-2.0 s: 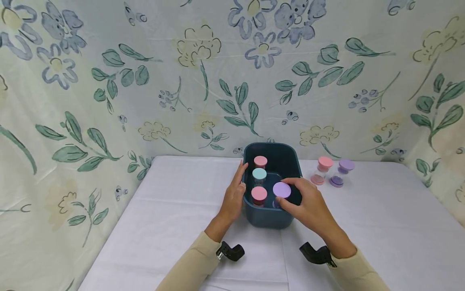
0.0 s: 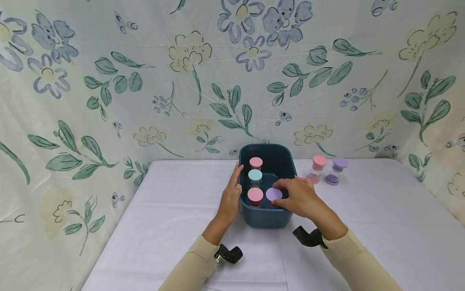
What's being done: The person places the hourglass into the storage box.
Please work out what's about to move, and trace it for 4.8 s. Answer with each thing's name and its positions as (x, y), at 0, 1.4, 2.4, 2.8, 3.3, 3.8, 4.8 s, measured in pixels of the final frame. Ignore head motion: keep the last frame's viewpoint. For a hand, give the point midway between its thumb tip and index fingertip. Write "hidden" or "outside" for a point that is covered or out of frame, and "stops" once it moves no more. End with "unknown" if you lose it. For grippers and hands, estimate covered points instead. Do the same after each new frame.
right hand: (277, 195) (278, 196) (281, 183) (289, 173) (304, 158) (315, 148) (323, 150)

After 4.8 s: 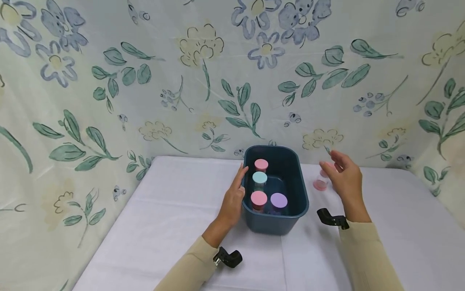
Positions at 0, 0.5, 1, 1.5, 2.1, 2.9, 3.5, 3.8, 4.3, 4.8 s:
pink hourglass: (323, 177) (323, 177) (323, 177) (327, 177) (327, 178) (326, 177) (326, 173) (326, 170) (325, 167) (325, 164)
right hand: (333, 155) (333, 156) (335, 158) (336, 162) (335, 166) (334, 166) (334, 162) (334, 159) (333, 155) (334, 152)

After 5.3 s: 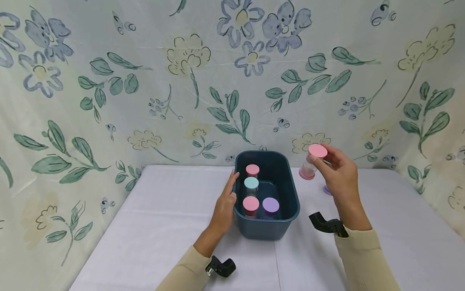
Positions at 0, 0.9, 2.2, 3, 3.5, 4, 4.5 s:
pink hourglass: (312, 162) (297, 163) (282, 179) (276, 182) (272, 185) (268, 187) (267, 191)
right hand: (320, 150) (305, 152) (285, 169) (279, 175) (275, 180) (272, 184) (271, 187)

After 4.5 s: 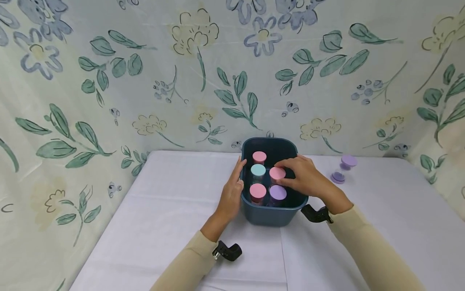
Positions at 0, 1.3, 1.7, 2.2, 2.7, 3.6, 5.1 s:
right hand: (281, 175) (278, 172) (279, 171) (281, 166) (297, 157) (329, 141) (359, 143)

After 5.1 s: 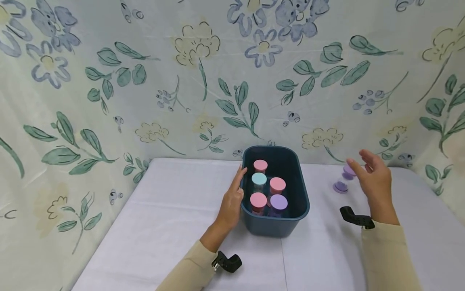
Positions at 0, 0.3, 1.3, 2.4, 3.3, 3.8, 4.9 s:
purple hourglass: (346, 178) (346, 178) (346, 177) (341, 176) (333, 165) (329, 156) (305, 149)
right hand: (362, 154) (363, 160) (356, 168) (352, 165) (345, 153) (340, 142) (313, 137)

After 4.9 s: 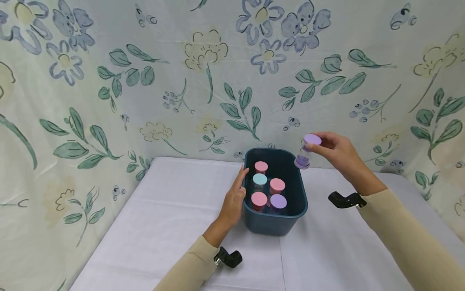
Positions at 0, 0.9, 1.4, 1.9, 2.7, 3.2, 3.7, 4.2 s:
purple hourglass: (307, 151) (293, 154) (291, 157) (285, 161) (278, 169) (278, 170) stops
right hand: (313, 141) (299, 144) (299, 150) (290, 154) (282, 163) (281, 167) (280, 170) (280, 171)

